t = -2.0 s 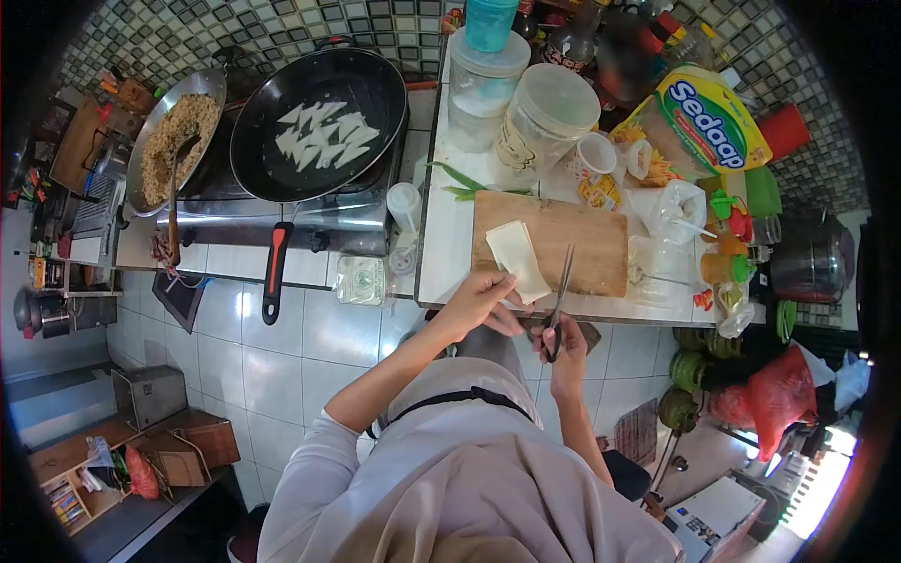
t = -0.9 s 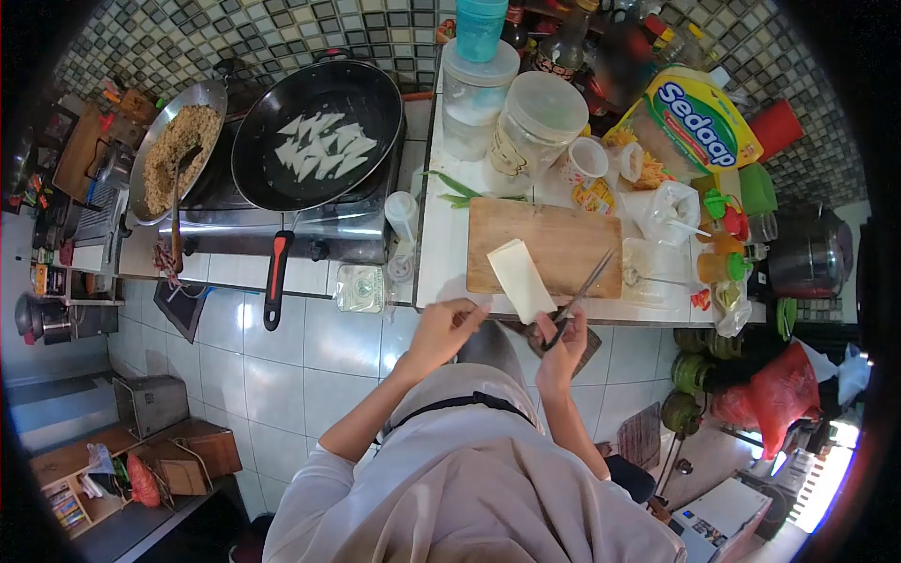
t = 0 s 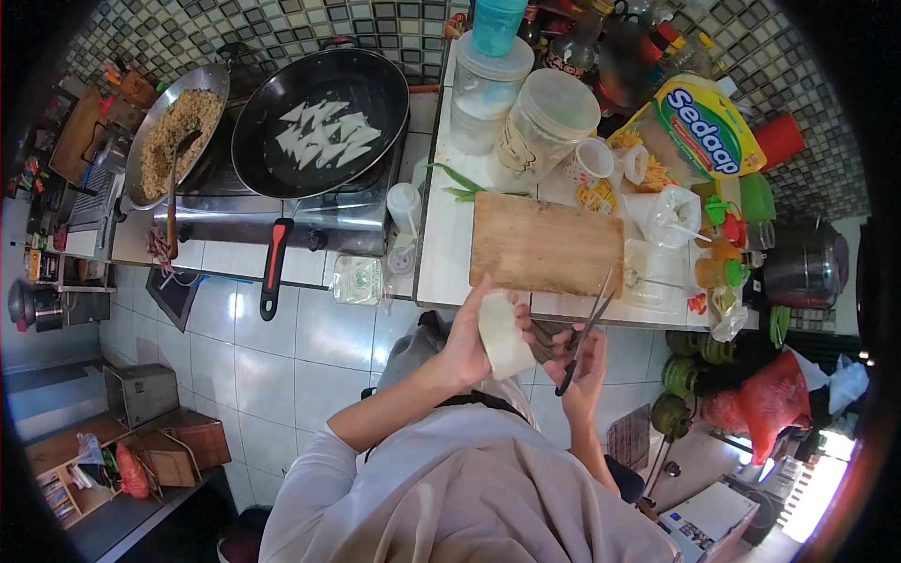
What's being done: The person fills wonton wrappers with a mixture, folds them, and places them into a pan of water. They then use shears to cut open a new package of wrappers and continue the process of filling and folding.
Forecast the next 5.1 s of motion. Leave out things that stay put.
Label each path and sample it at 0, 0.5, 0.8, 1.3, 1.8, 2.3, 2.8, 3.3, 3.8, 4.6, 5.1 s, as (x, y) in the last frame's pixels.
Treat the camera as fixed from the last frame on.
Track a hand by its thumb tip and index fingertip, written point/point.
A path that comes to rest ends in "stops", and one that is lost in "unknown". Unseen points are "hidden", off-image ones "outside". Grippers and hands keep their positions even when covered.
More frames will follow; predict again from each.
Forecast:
black-handled kitchen shears: (586, 332) (531, 318) (545, 263) (547, 244) stops
stack of wonton wrappers: (504, 334) (466, 348) (464, 338) (466, 326) (463, 308) (455, 311) (481, 296) (498, 276) stops
left hand: (480, 275)/(511, 297) (468, 306)/(472, 321) (474, 306)/(483, 316) (420, 271)/(493, 298) (425, 266)/(476, 282) (457, 286)/(457, 280) (459, 279)/(474, 268) (477, 294)/(461, 267) (477, 306)/(467, 252) (470, 304)/(469, 256) (470, 284)/(461, 268)
right hand: (539, 363)/(575, 329) (513, 353)/(532, 319) (561, 300)/(574, 268) (532, 296)/(534, 247) (457, 352)/(493, 280) (495, 324)/(494, 293) (518, 298)/(515, 284) (532, 271)/(533, 247) (516, 304)/(515, 251) (517, 299)/(515, 257) (509, 300)/(504, 260)

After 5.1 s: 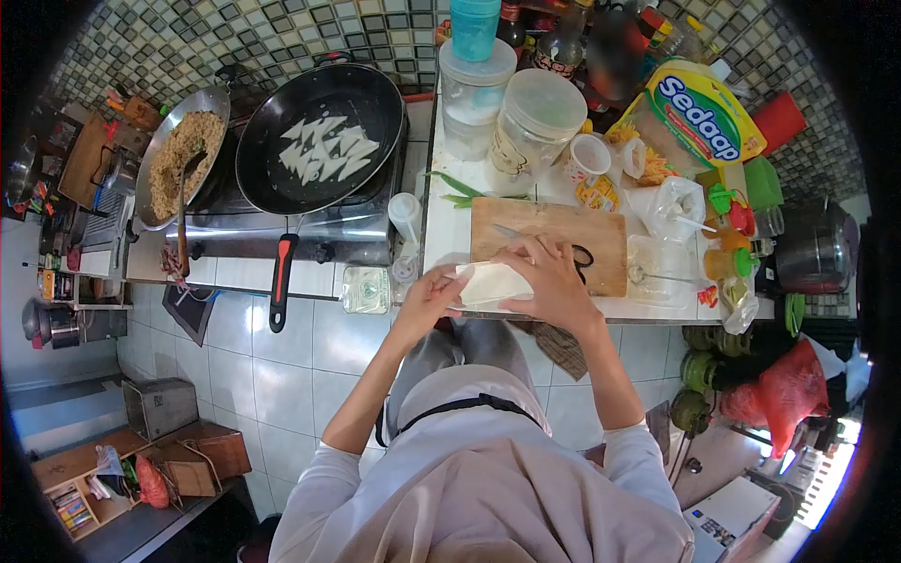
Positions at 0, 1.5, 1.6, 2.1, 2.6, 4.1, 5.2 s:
black-handled kitchen shears: (535, 239) (515, 342) (515, 335) (510, 328) (509, 325) (510, 317) (570, 234)
stack of wonton wrappers: (493, 283) (497, 277) (496, 279) (493, 278) (493, 277) (494, 276) (530, 270)
left hand: (470, 289)/(462, 274) (471, 282)/(473, 280) (472, 286)/(474, 284) (470, 291)/(473, 285) (469, 293)/(473, 287) (471, 290)/(475, 293) (521, 301)/(517, 239)
right hand: (510, 304)/(502, 264) (526, 379)/(504, 357) (517, 367)/(504, 346) (503, 358)/(499, 343) (502, 360)/(499, 342) (496, 345)/(499, 330) (592, 265)/(586, 232)

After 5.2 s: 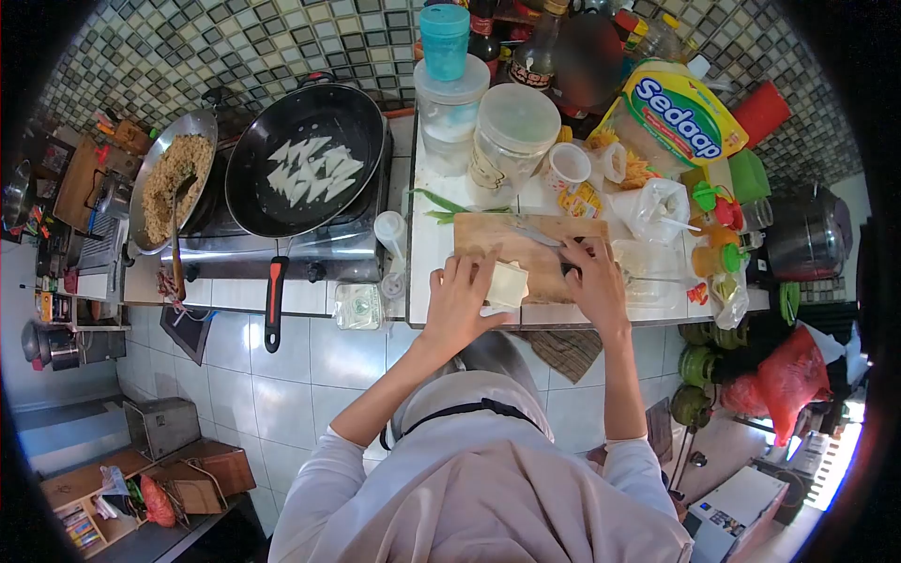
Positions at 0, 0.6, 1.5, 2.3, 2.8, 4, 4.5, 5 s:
stack of wonton wrappers: (507, 286) (545, 244) (547, 245) (581, 203) stops
single square wonton wrapper: hidden hidden hidden (489, 217) (540, 244) (552, 252) stops
left hand: (506, 313)/(498, 253) (503, 287)/(503, 230) (503, 292)/(500, 253) (477, 210)/(483, 210) (536, 239)/(540, 238) (546, 246)/(553, 248) stops
right hand: (575, 273)/(568, 241) (538, 284)/(550, 243) (695, 284)/(709, 275) (699, 265)/(686, 266) (688, 272)/(676, 272) (688, 269)/(676, 273) (689, 266)/(676, 269) (682, 267)/(671, 269)

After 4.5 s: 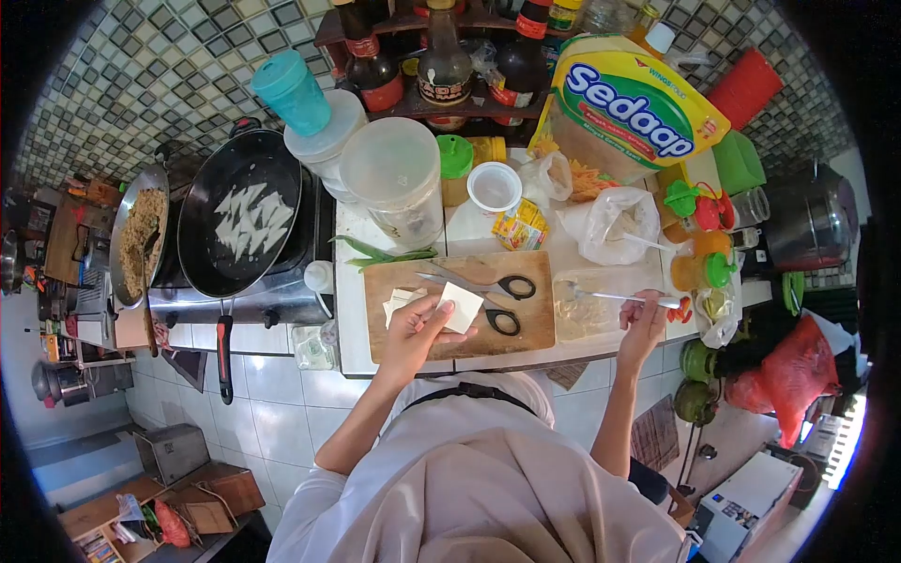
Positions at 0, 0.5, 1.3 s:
right hand: (656, 295)/(639, 298) (642, 302)/(628, 305) (647, 312)/(626, 319)

